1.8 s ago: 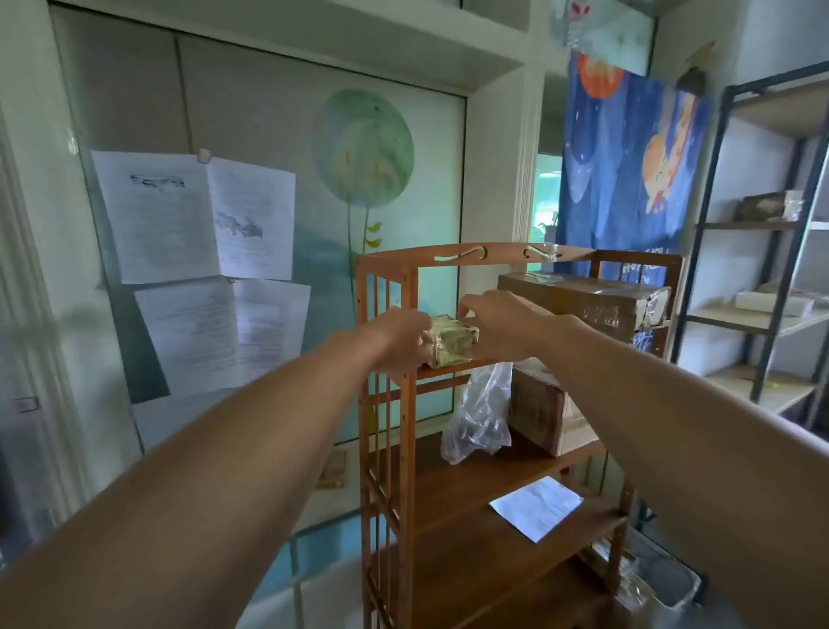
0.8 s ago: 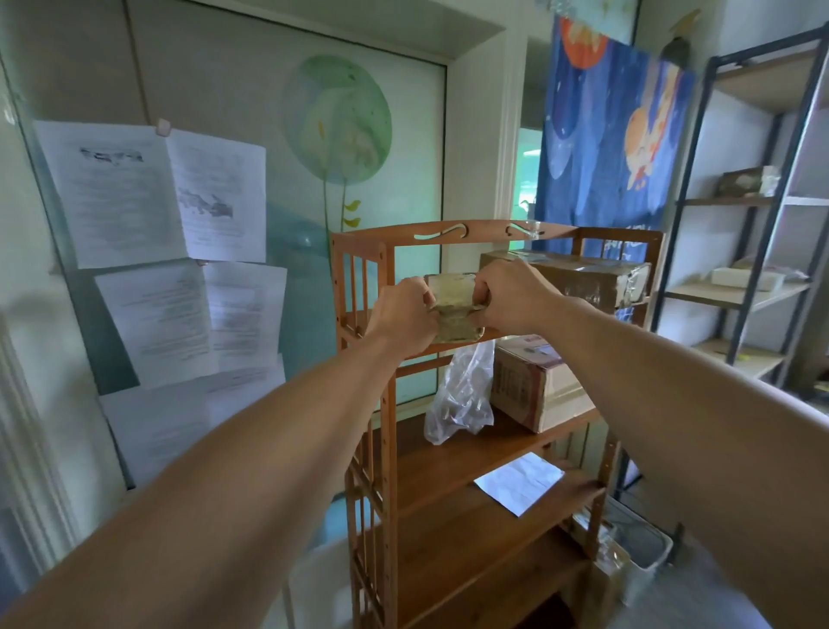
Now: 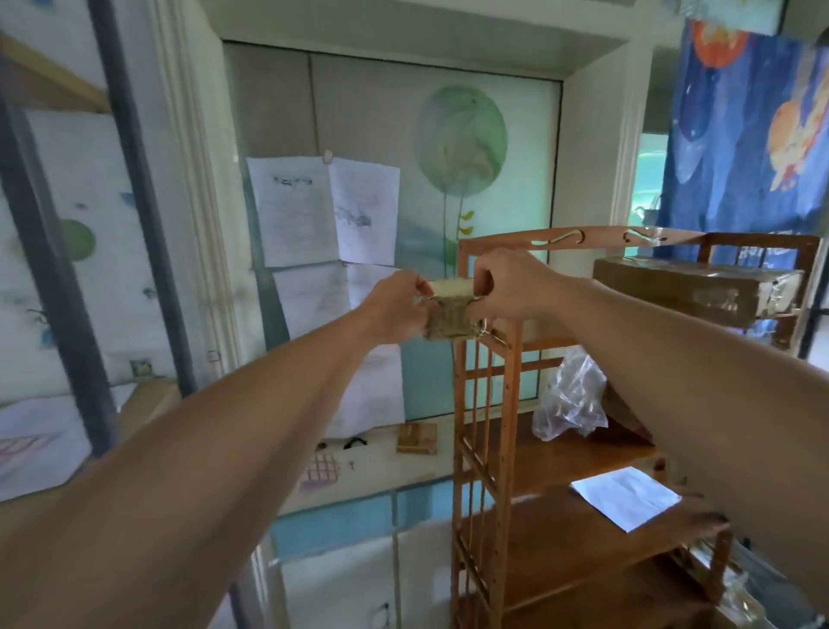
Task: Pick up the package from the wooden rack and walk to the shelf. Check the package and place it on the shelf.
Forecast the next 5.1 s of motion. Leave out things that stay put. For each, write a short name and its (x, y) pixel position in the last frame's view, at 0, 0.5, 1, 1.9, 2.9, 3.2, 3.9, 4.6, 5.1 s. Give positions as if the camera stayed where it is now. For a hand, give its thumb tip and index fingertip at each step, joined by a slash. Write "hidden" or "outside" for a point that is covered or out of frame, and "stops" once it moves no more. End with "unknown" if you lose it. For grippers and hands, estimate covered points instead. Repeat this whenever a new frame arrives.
small tape-wrapped package with yellowish label: (449, 309) (365, 314) (365, 336) outside outside hidden outside outside outside
left hand: (428, 303)/(426, 292) (346, 317)/(341, 310) (361, 322)/(345, 320) outside unknown
right hand: (467, 316)/(477, 299) (376, 305)/(389, 290) (376, 325)/(381, 314) outside outside unknown

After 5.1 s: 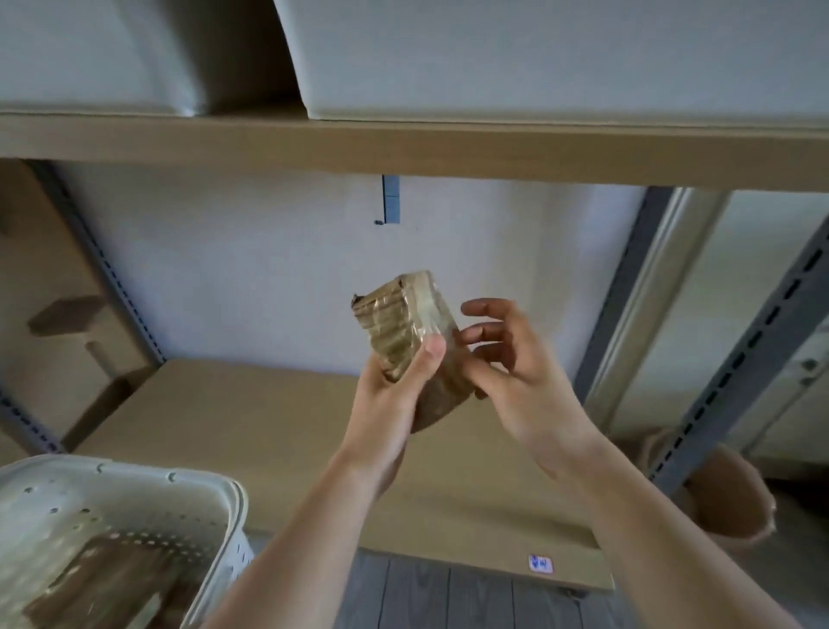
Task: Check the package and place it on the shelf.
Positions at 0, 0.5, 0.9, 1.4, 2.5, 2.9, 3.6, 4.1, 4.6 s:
small tape-wrapped package with yellowish label: (414, 348) (462, 351) (438, 343) (451, 340) (449, 326) (458, 324) (470, 338) (460, 323) (454, 318)
left hand: (434, 331)/(449, 326) (430, 341)/(422, 317) (408, 338)/(410, 319) (424, 358)/(392, 339) (403, 339)/(384, 299) (411, 356)/(388, 302) (442, 366)/(429, 322) (449, 371)/(431, 327) (408, 346)/(413, 308)
right hand: (456, 343)/(455, 318) (489, 360)/(497, 356) (459, 355)/(470, 324) (479, 380)/(487, 318) (497, 338)/(503, 302) (500, 359)/(520, 305) (522, 319)/(534, 320) (490, 352)/(498, 293) (482, 356)/(493, 285)

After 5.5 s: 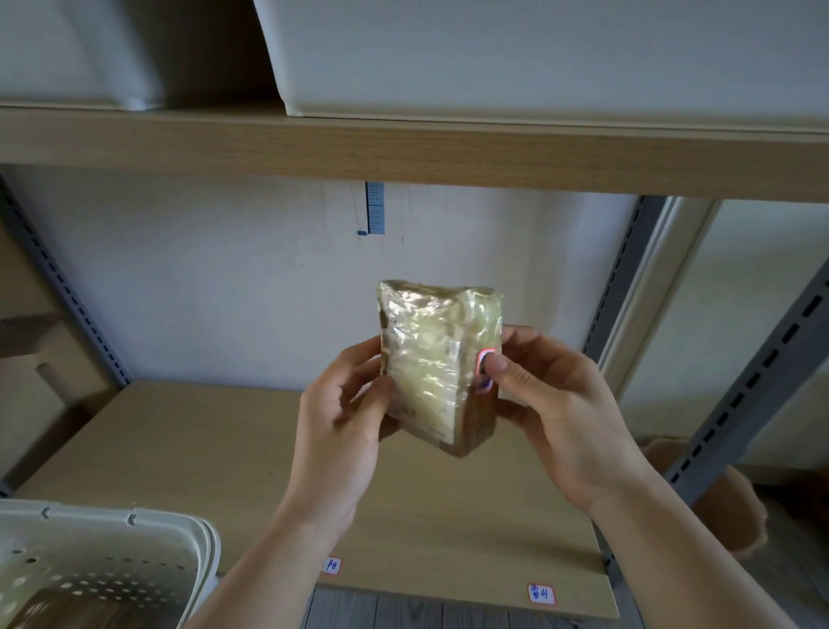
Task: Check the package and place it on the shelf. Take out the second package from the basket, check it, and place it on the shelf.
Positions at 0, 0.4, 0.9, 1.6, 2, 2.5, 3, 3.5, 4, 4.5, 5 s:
small tape-wrapped package with yellowish label: (439, 364) (457, 359) (443, 355) (440, 322) (457, 340) (443, 365) (396, 438) (379, 414) stops
brown cardboard package with white shipping label: (75, 612) (75, 612) (75, 612) (75, 612) (75, 612) (75, 612) (75, 612) (75, 612) (75, 612) (75, 612) outside
left hand: (389, 371)/(404, 340) (461, 436)/(426, 347) (386, 362)/(377, 340) (388, 366)/(354, 323) (379, 371)/(411, 363) (372, 354)/(391, 353) (349, 426)/(360, 436) (336, 422)/(350, 413) (326, 411)/(320, 395) (29, 524)/(34, 497) (40, 612)/outside
right hand: (491, 364)/(480, 349) (487, 363)/(487, 311) (493, 347)/(505, 349) (502, 360)/(506, 331) (528, 332)/(535, 299) (511, 359)/(504, 347) (424, 448)/(428, 424) (376, 440)/(369, 429) (375, 439)/(389, 408) (54, 553)/(56, 529) outside

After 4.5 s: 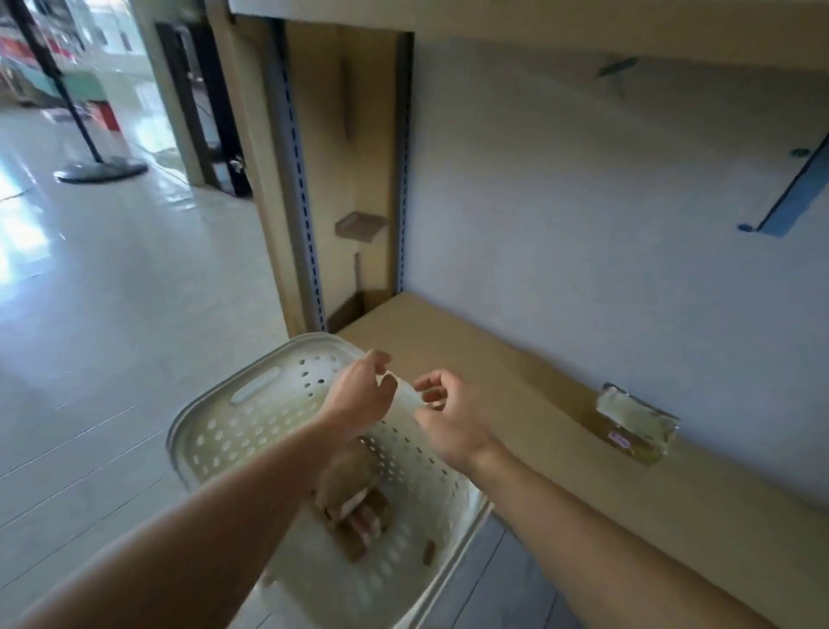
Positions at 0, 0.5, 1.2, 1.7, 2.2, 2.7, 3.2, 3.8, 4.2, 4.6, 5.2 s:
brown cardboard package with white shipping label: (345, 477) (334, 466) (478, 360) outside outside outside outside outside outside outside outside
left hand: (389, 374)/(388, 355) (335, 431)/(308, 427) (475, 309)/(447, 289) outside outside outside outside outside outside/(808, 399) outside outside
right hand: (417, 409)/(415, 390) (341, 466)/(345, 483) (497, 389)/(504, 389) outside outside outside outside outside outside outside outside

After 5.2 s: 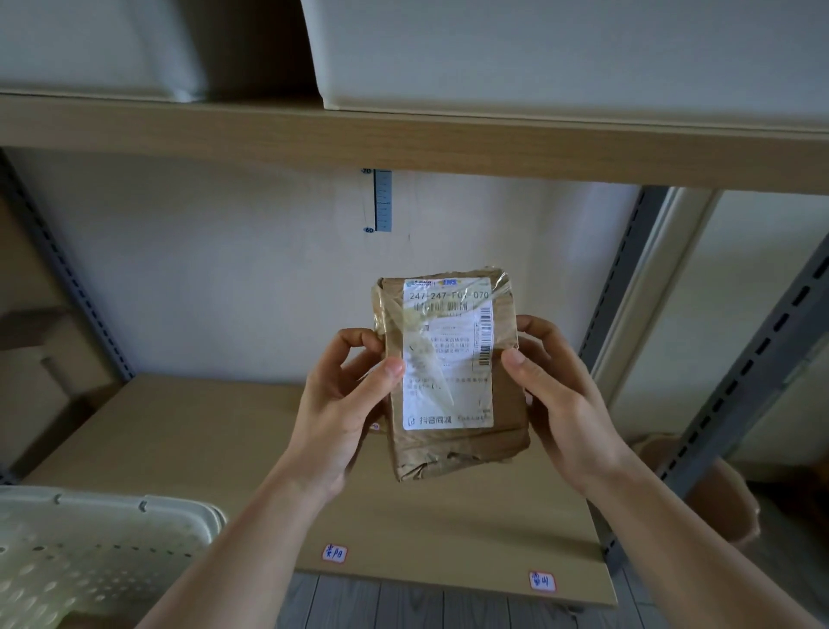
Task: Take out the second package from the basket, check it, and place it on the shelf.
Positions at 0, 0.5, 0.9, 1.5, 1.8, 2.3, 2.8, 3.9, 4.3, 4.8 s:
brown cardboard package with white shipping label: (451, 372) (462, 360) (454, 356) (439, 361) (461, 361) (457, 357) (440, 362) (457, 354) (460, 346) (462, 342)
left hand: (403, 363)/(382, 362) (401, 351)/(384, 342) (402, 339)/(382, 351) (389, 338)/(376, 318) (388, 339)/(390, 341) (400, 348)/(388, 354) (446, 390)/(433, 343) (416, 344)/(387, 310) (405, 337)/(373, 303) (401, 331)/(372, 296)
right hand: (507, 353)/(496, 332) (525, 343)/(526, 313) (507, 332)/(504, 316) (495, 368)/(478, 355) (537, 343)/(525, 344) (556, 322)/(526, 329) (461, 428)/(496, 370) (529, 340)/(529, 317) (548, 331)/(552, 295) (552, 328)/(555, 288)

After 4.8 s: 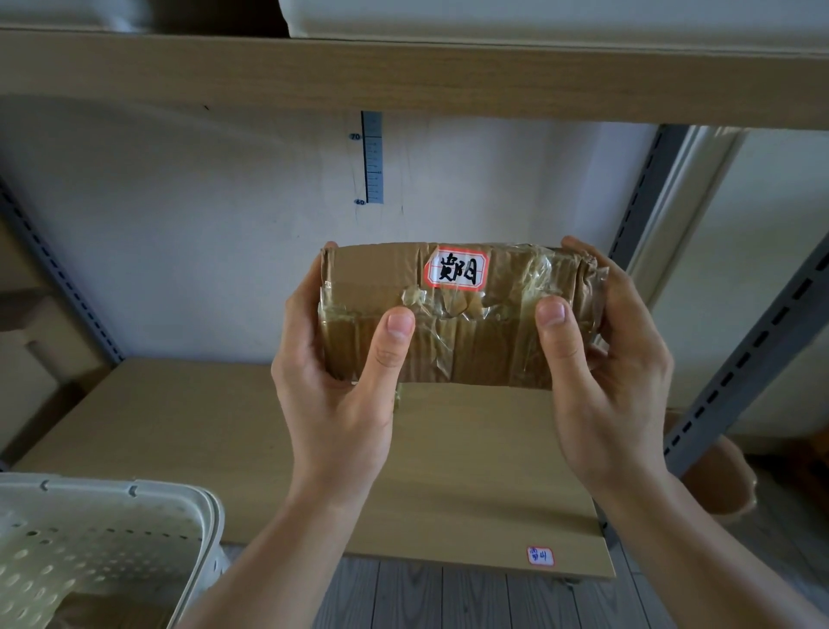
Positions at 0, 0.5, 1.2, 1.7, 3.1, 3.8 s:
brown cardboard package with white shipping label: (457, 315) (435, 312) (479, 327) (496, 414) (360, 448) (355, 422)
left hand: (389, 303)/(358, 266) (361, 313)/(352, 287) (431, 332)/(417, 347) (434, 339)/(421, 334) (316, 435)/(315, 440) (313, 418)/(306, 416)
right hand: (557, 297)/(558, 254) (540, 332)/(510, 267) (551, 298)/(569, 274) (534, 353)/(494, 375) (402, 460)/(398, 439) (389, 439)/(386, 428)

